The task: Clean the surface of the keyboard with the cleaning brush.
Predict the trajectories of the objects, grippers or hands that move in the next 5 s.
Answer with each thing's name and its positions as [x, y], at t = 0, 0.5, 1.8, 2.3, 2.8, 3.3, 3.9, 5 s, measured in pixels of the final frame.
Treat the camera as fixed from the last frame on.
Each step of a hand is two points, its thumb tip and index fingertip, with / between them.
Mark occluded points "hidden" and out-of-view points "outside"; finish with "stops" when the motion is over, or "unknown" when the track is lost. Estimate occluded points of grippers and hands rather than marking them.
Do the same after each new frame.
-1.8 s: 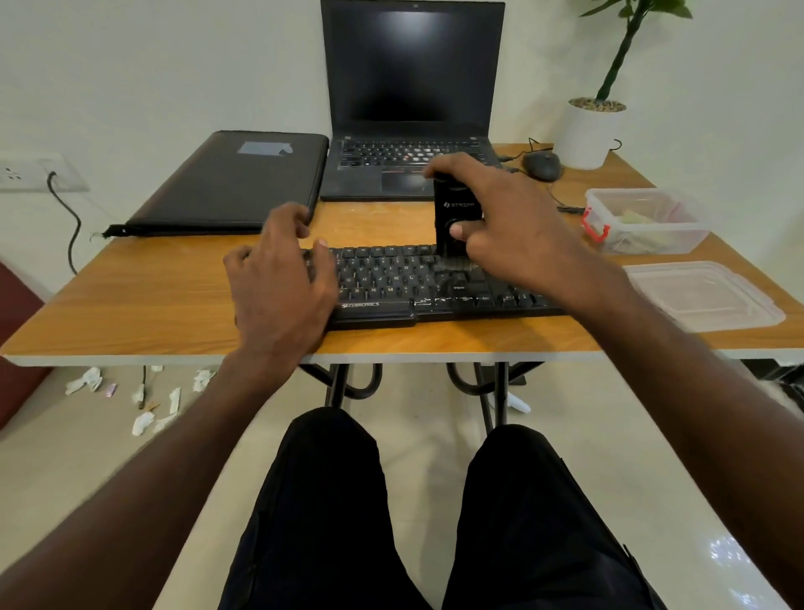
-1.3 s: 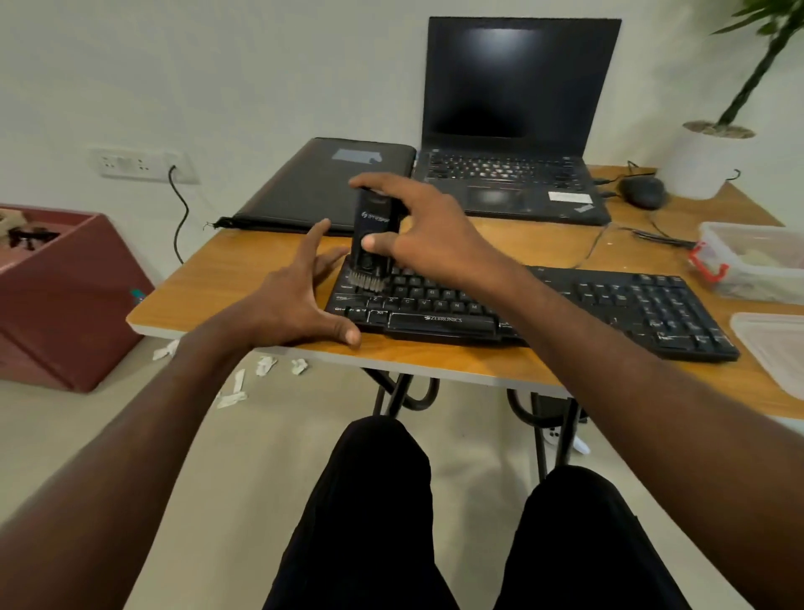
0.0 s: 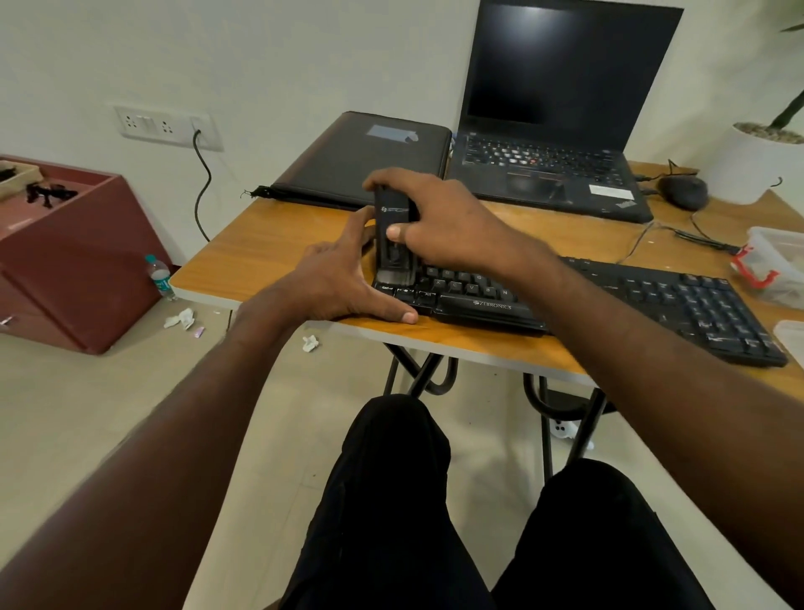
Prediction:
black cleaning brush: [394, 235] [390, 225] [393, 227] [411, 234] [460, 240] [438, 247] [438, 232] [436, 236]
left hand: [417, 316]/[387, 213] [417, 314]/[385, 213] [416, 316]/[385, 214] [416, 319]/[386, 219] [418, 318]/[389, 223] [417, 320]/[390, 223] [420, 319]/[390, 224] [433, 316]/[405, 204]
right hand: [399, 224]/[374, 175] [386, 222]/[361, 174] [388, 224]/[353, 178] [421, 238]/[388, 187] [460, 237]/[436, 186] [448, 251]/[411, 201] [451, 242]/[420, 191] [431, 243]/[413, 186]

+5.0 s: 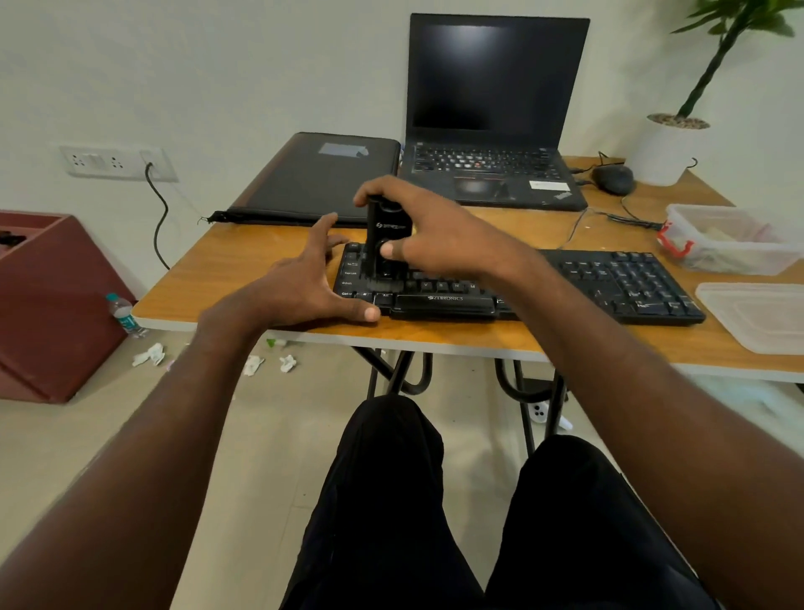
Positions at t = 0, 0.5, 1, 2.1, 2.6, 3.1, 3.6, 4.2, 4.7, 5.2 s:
black cleaning brush: [386, 240] [430, 235] [448, 243] [490, 230] [454, 241] [528, 236] [544, 230] [557, 236] [583, 248] [590, 256]
left hand: [391, 314]/[357, 214] [409, 317]/[368, 228] [409, 318]/[373, 232] [414, 317]/[374, 236] [425, 278]/[394, 220] [423, 263]/[422, 257] [420, 264]/[420, 262] [418, 265]/[421, 262] stops
right hand: [382, 246]/[359, 197] [406, 241]/[398, 208] [433, 239]/[428, 209] [469, 233]/[467, 201] [437, 230]/[435, 197] [508, 231]/[509, 199] [518, 226]/[517, 198] [548, 226]/[549, 199] [562, 242]/[560, 213] [567, 249]/[560, 227]

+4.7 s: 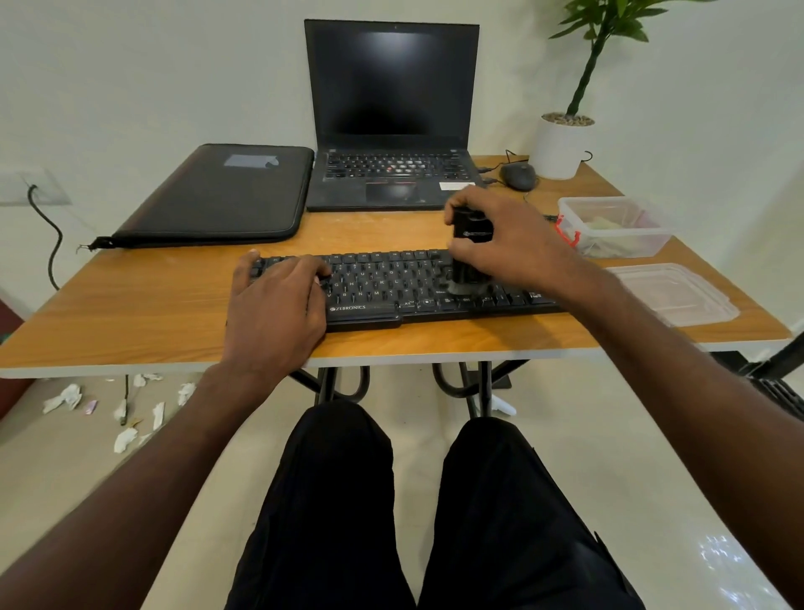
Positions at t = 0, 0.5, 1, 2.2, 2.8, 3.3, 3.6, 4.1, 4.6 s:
black cleaning brush: [470, 248] [475, 256] [518, 241] [507, 253] [561, 215] [537, 223] [541, 230] [572, 223] [560, 228]
left hand: [313, 282]/[322, 274] [312, 282]/[321, 273] [343, 258]/[344, 260] [435, 280]/[426, 274] [475, 286]/[467, 270] stops
right hand: [450, 243]/[445, 216] [453, 251]/[445, 230] [502, 227]/[510, 193] [492, 262]/[489, 231] [557, 204]/[562, 172] [519, 226]/[534, 188] [522, 235]/[533, 203] [547, 233]/[556, 202] [534, 235]/[547, 204]

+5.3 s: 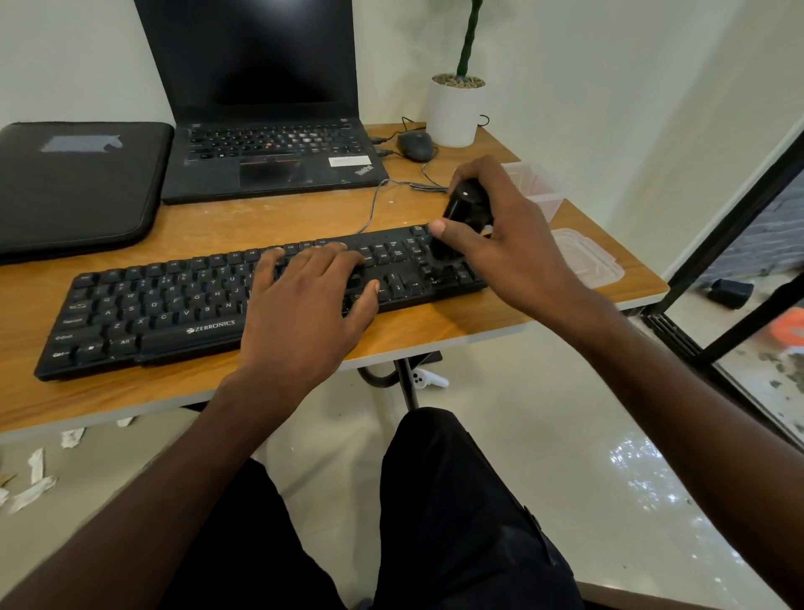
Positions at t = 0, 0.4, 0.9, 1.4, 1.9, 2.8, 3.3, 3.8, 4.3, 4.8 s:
black cleaning brush: [461, 218] [483, 208] [496, 229] [502, 227] [469, 218] [450, 239] [467, 241] [495, 240] [502, 221] [484, 198]
left hand: [369, 283]/[355, 258] [369, 284]/[355, 260] [369, 283]/[355, 261] [369, 283]/[355, 260] [369, 283]/[355, 261] [369, 283]/[356, 261] [369, 282]/[356, 259] [369, 283]/[355, 261] [367, 284]/[356, 261] [331, 247]/[314, 236]
right hand: [436, 228]/[450, 198] [460, 218]/[477, 189] [476, 226]/[490, 205] [475, 224]/[490, 201] [447, 221]/[459, 198] [442, 238]/[442, 212] [448, 240]/[448, 212] [478, 245]/[475, 218] [485, 221]/[491, 191] [464, 178]/[466, 128]

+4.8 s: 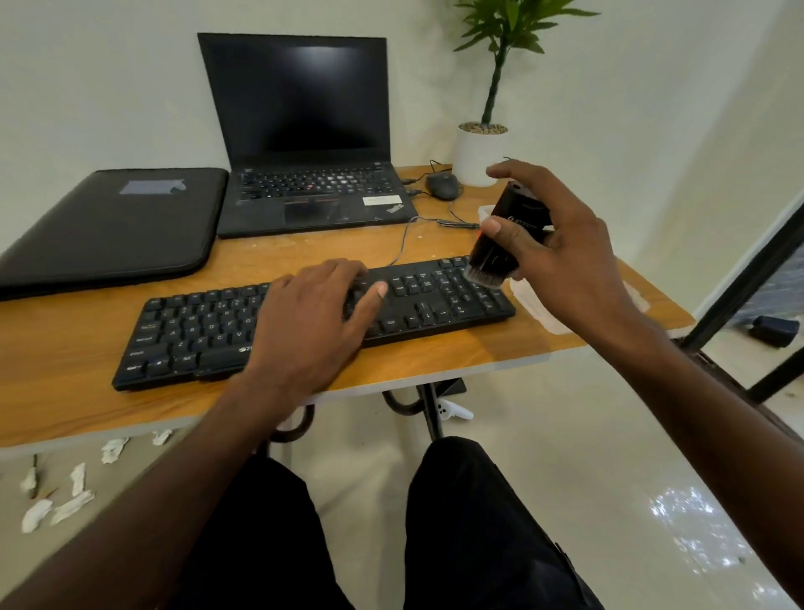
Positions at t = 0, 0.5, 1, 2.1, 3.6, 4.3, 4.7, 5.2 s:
black cleaning brush: [506, 235] [213, 277] [149, 322] [233, 303] [323, 282] [366, 288] [343, 297] [331, 279]
left hand: [366, 278]/[350, 267] [158, 382]/[124, 283] [164, 404]/[133, 289] [157, 406]/[139, 293] [222, 314]/[219, 303] [254, 307]/[246, 301] stops
right hand: [488, 218]/[489, 175] [204, 289]/[183, 214] [135, 326]/[51, 274] [226, 312]/[173, 265] [325, 291]/[286, 244] [370, 287]/[319, 253] [351, 296]/[295, 261] [323, 298]/[288, 246]

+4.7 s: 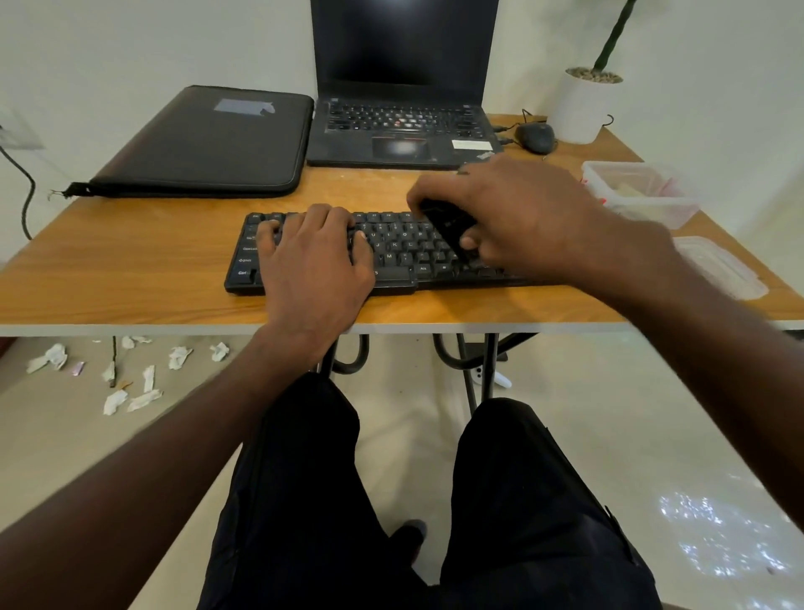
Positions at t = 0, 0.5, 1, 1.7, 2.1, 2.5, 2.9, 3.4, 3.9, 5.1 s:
black cleaning brush: [454, 230] [448, 209] [467, 222] [594, 210] [596, 200] [546, 171] [536, 169] [625, 232] [621, 234] [694, 255]
left hand: [357, 232]/[345, 225] [356, 232]/[344, 224] [357, 231]/[345, 225] [354, 232]/[344, 229] [401, 227]/[394, 219] [474, 237]/[458, 233] [469, 241]/[454, 238] [470, 238]/[453, 236] [470, 240]/[455, 237] [495, 248]/[480, 245]
right hand: [460, 231]/[413, 186] [436, 228]/[411, 168] [469, 237]/[437, 183] [578, 229]/[567, 169] [565, 208]/[598, 135] [530, 180]/[546, 125] [536, 185]/[529, 117] [636, 244]/[609, 200] [639, 249]/[616, 206] [704, 245]/[698, 234]

